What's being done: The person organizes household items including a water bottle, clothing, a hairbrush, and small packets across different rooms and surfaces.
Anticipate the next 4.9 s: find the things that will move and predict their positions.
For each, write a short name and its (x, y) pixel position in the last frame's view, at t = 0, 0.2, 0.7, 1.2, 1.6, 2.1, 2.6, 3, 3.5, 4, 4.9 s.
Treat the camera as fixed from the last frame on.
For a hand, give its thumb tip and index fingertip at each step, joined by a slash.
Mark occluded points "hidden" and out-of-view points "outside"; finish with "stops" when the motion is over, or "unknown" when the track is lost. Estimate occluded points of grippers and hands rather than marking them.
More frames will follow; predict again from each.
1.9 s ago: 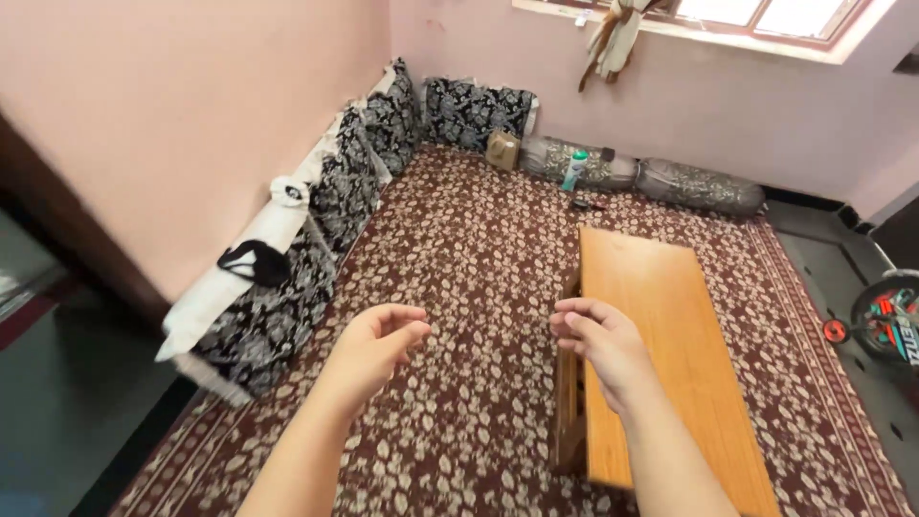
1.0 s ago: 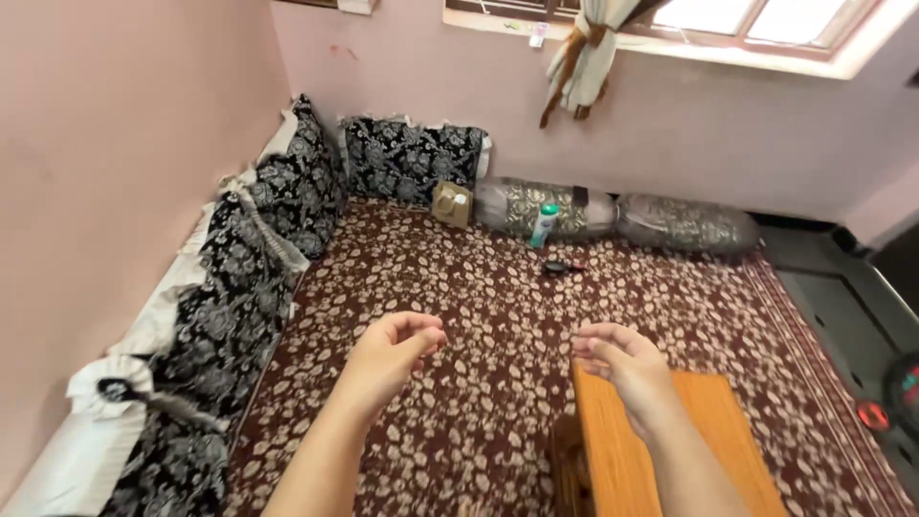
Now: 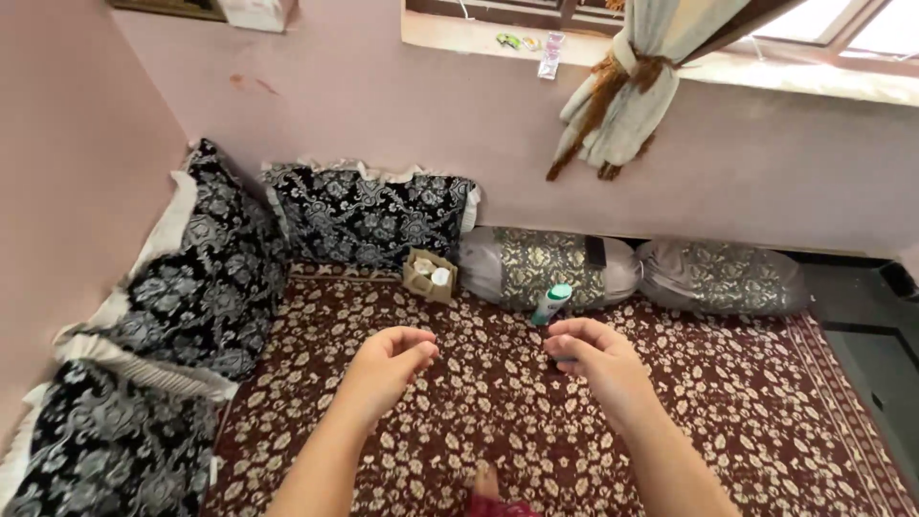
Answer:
small tan jute bag: (429, 277) (429, 277) (429, 277) (429, 277) (439, 289) (424, 279) (460, 280) (491, 297) (502, 306) (459, 280) (285, 346)
white powder bottle with green cap: (551, 303) (551, 303) (551, 303) (551, 303) (551, 303) (551, 303) (551, 303) (551, 303) (537, 312) (509, 266) (309, 208)
left hand: (429, 345)/(434, 341) (454, 277)/(455, 277) (452, 251)/(450, 254) (436, 293)/(423, 286) (429, 301)/(423, 301) (429, 281)/(437, 282) (471, 286)/(472, 290) (499, 298)/(501, 302) (506, 303)/(510, 307) (455, 271)/(458, 275) (255, 325)/(261, 317)
right hand: (565, 339)/(553, 333) (550, 267)/(540, 265) (494, 224)/(488, 225) (456, 269)/(459, 271) (450, 274)/(453, 273) (438, 278)/(439, 279) (478, 283)/(479, 281) (539, 317)/(552, 296) (544, 319)/(545, 305) (508, 271)/(521, 260) (307, 205)/(295, 174)

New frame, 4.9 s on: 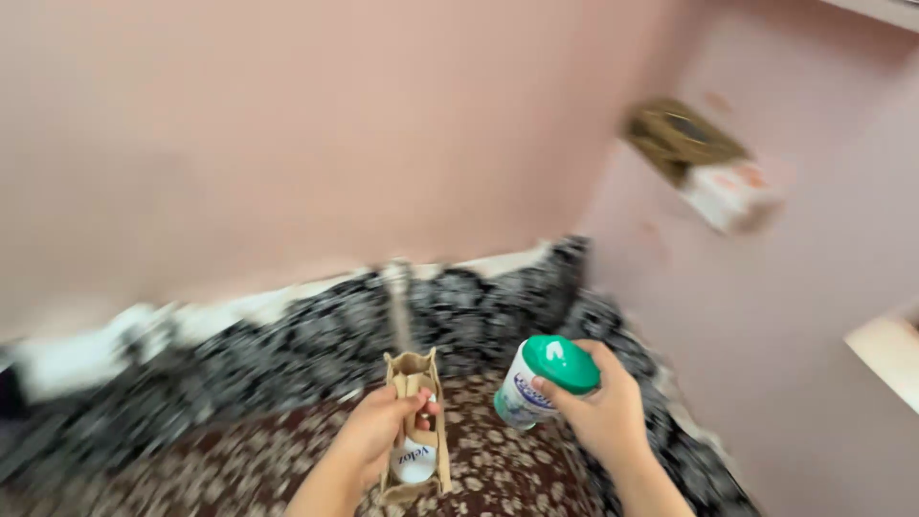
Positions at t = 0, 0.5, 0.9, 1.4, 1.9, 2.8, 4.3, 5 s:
small tan jute bag: (415, 428) outside outside outside outside outside outside outside
white powder bottle with green cap: (543, 382) (178, 443) outside outside outside outside outside outside
left hand: (421, 393)/(431, 394) outside outside outside outside outside outside outside
right hand: (538, 383)/(564, 353) (163, 436)/(203, 382) outside outside outside outside outside outside

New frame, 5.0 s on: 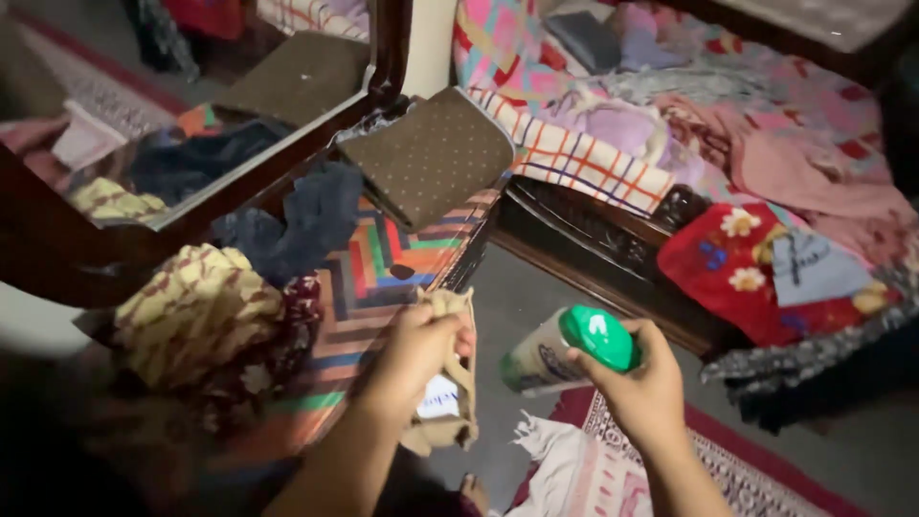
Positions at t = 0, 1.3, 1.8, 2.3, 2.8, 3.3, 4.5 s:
small tan jute bag: (442, 379) (355, 233) (357, 228) (349, 239) (349, 239) hidden hidden
white powder bottle with green cap: (569, 350) (385, 181) (375, 180) (382, 173) (382, 173) hidden hidden
left hand: (462, 317)/(467, 320) (359, 207)/(347, 208) (343, 204)/(320, 195) (339, 249)/(301, 235) outside outside unknown
right hand: (574, 353)/(606, 336) (385, 185)/(392, 161) (373, 184)/(379, 158) (365, 165)/(356, 129) (311, 382)/(279, 372) outside unknown

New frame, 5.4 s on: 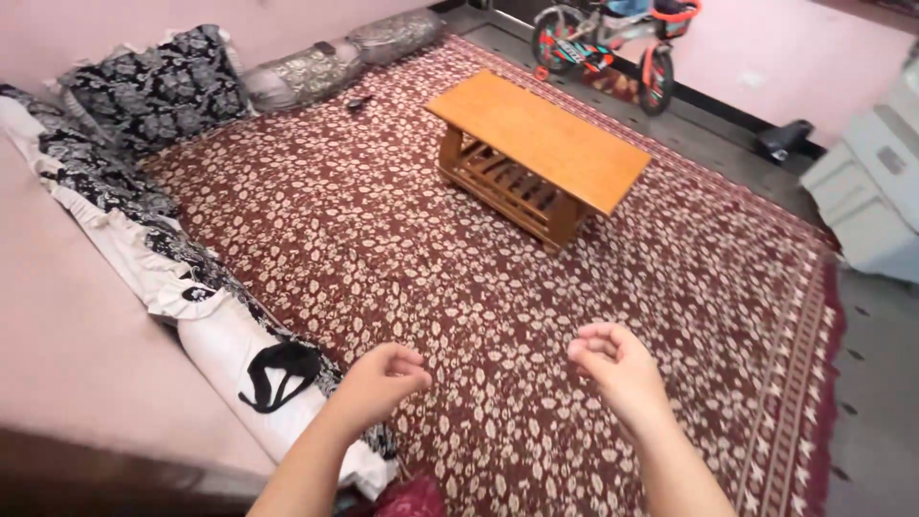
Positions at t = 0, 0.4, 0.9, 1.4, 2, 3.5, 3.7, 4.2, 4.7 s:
left hand: (428, 380)/(419, 366) (382, 236)/(378, 233) (345, 163)/(339, 166) (361, 69)/(356, 74) (313, 0)/(310, 6) (352, 26)/(351, 29) (367, 69)/(369, 71) (373, 112)/(380, 114) (360, 107)/(360, 113)
right hand: (574, 348)/(579, 334) (514, 211)/(515, 207) (449, 102)/(448, 99) (435, 31)/(434, 29) outside (356, 2)/(356, 2) (363, 40)/(363, 40) (376, 92)/(370, 93) (359, 89)/(356, 89)

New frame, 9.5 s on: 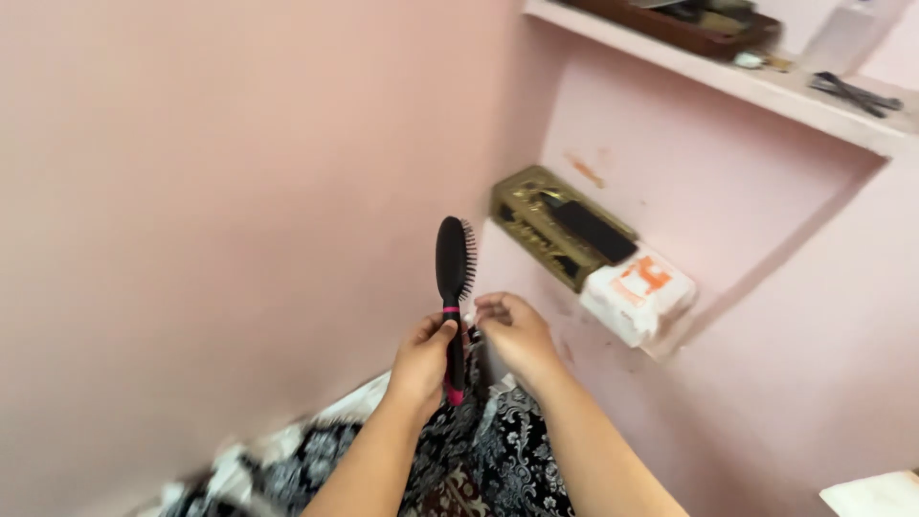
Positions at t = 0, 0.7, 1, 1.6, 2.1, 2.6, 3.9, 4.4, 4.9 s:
black and pink hairbrush: (454, 290) outside outside hidden hidden hidden hidden outside outside
left hand: (453, 322)/(463, 322) outside unknown
right hand: (483, 322)/(477, 304) outside outside unknown

